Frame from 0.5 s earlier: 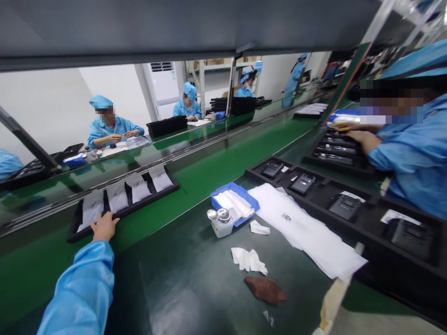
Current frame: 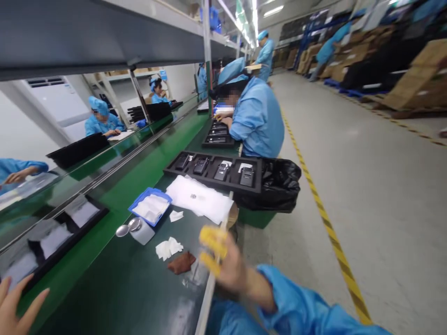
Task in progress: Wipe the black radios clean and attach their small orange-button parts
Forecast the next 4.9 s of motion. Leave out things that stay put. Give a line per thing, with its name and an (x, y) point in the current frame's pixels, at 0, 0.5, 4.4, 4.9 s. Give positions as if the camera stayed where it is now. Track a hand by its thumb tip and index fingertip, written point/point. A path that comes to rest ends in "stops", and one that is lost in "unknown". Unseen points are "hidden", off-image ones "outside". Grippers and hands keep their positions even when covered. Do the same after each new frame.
stack of white bags: (199, 198) (199, 198) hidden (193, 207)
right hand: (207, 247)/(204, 229) (252, 169)/(248, 172) unknown

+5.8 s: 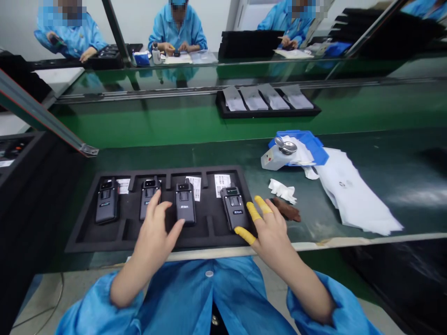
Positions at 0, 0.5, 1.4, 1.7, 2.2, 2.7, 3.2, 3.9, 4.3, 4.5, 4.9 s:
black radio: (185, 203) (185, 201) (189, 200) (191, 193) (187, 198) (189, 200) (193, 211) (191, 212) (175, 204) (174, 202) (191, 208)
black radio: (235, 208) (231, 207) (222, 213) (220, 211) (219, 211) (218, 210) (229, 207) (224, 218) (238, 212) stops
left hand: (179, 218)/(171, 206) (192, 215)/(179, 197) (194, 211)/(187, 185) (187, 204)/(174, 185) (200, 220)/(191, 192) (201, 219)/(189, 189) (187, 218)/(188, 192) (190, 216)/(188, 194) (172, 202)/(179, 190) (168, 209)/(178, 190) (208, 244)/(171, 181)
right hand: (237, 224)/(245, 204) (229, 225)/(240, 204) (223, 224)/(233, 194) (222, 221)/(223, 202) (222, 220)/(222, 203) (217, 221)/(224, 197) (226, 218)/(230, 205) (226, 223)/(226, 209) (248, 206)/(225, 206) (243, 207)/(227, 202) (239, 208)/(228, 203)

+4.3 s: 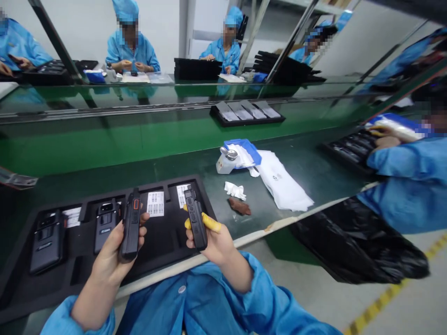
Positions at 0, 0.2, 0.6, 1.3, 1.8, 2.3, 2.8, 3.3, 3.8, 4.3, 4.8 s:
black radio: (47, 242) (47, 242) (47, 242) (47, 242) (47, 242) (47, 242) (47, 242) (47, 242) (47, 242) (51, 229) (56, 228)
black radio: (106, 226) (106, 226) (106, 226) (106, 226) (106, 226) (106, 226) (103, 221) (103, 218) (109, 220) (127, 215) (129, 229)
black radio: (131, 225) (128, 224) (144, 227) (142, 220) (133, 193) (144, 197) (133, 194) stops
black radio: (196, 219) (197, 218) (197, 217) (189, 213) (188, 184) (186, 188) stops
left hand: (124, 225)/(137, 210) (119, 233)/(134, 210) (162, 259)/(127, 201) (135, 202)/(149, 203) (139, 186)/(141, 183) (138, 199)/(136, 187) (121, 231)/(94, 207) (110, 233)/(95, 217) (113, 237)/(101, 227) (67, 229)/(16, 226) (62, 234)/(21, 227)
right hand: (201, 212)/(183, 216) (200, 213)/(185, 212) (196, 215)/(186, 213) (189, 210)/(186, 206) (185, 185)/(187, 176) (185, 191)/(189, 173) (133, 239)/(124, 229) (101, 253)/(106, 218) (100, 253)/(109, 217) (127, 235)/(133, 212) (134, 233)/(127, 216)

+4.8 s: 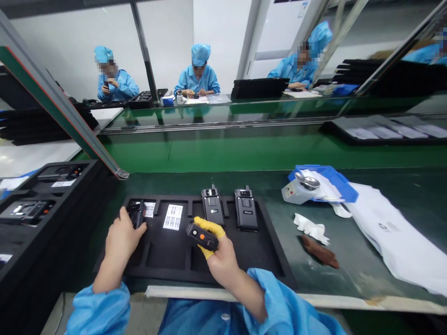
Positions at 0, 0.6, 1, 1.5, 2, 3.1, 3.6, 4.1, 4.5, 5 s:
black radio: (137, 214) (166, 229) (167, 233) (158, 230) (157, 228) (175, 234) (145, 222) (138, 202) (142, 203) (143, 204)
black radio: (203, 236) (205, 235) (207, 234) (203, 227) (216, 226) (214, 229) (198, 213) (170, 204) (173, 207) (173, 207)
left hand: (142, 221)/(121, 207) (171, 237)/(163, 214) (175, 239)/(162, 217) (146, 224)/(166, 217) (147, 222)/(161, 213) (184, 265)/(167, 210) (140, 217)/(147, 206) (140, 196)/(138, 200) (142, 198)/(140, 191) (148, 221)/(130, 196)
right hand: (200, 241)/(199, 223) (200, 240)/(197, 224) (200, 242)/(199, 222) (199, 246)/(207, 211) (220, 225)/(211, 227) (218, 230)/(211, 230) (202, 214)/(200, 205) (171, 212)/(181, 192) (198, 240)/(188, 224) (222, 253)/(211, 243)

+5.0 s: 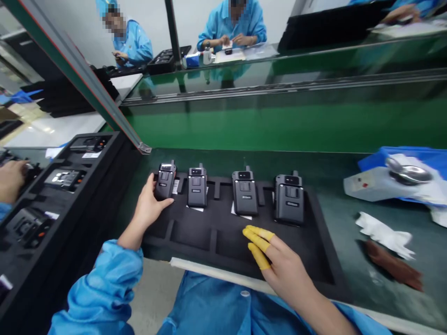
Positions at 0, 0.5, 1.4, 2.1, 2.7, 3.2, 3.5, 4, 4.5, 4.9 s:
left hand: (171, 199)/(152, 172) (183, 198)/(183, 197) (196, 198)/(202, 191) (196, 198)/(202, 191) (194, 199)/(202, 191) (193, 199)/(202, 193) (197, 193)/(201, 191) (200, 188)/(200, 190) stops
right hand: (254, 245)/(240, 232) (246, 242)/(232, 235) (207, 256)/(204, 232) (207, 254)/(203, 232) stops

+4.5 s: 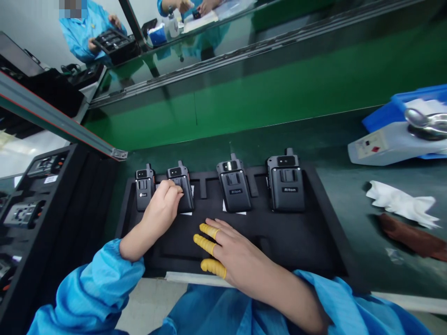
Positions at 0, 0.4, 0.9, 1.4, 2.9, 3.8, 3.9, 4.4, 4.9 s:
left hand: (179, 192)/(182, 194) (181, 191)/(184, 194) (170, 191)/(172, 198) (184, 197)/(172, 195) (213, 208)/(215, 199) (231, 204)/(251, 189) stops
right hand: (199, 264)/(193, 239) (200, 264)/(193, 238) (201, 264)/(192, 239) (207, 272)/(198, 242) (228, 270)/(217, 250) (254, 252)/(242, 237) stops

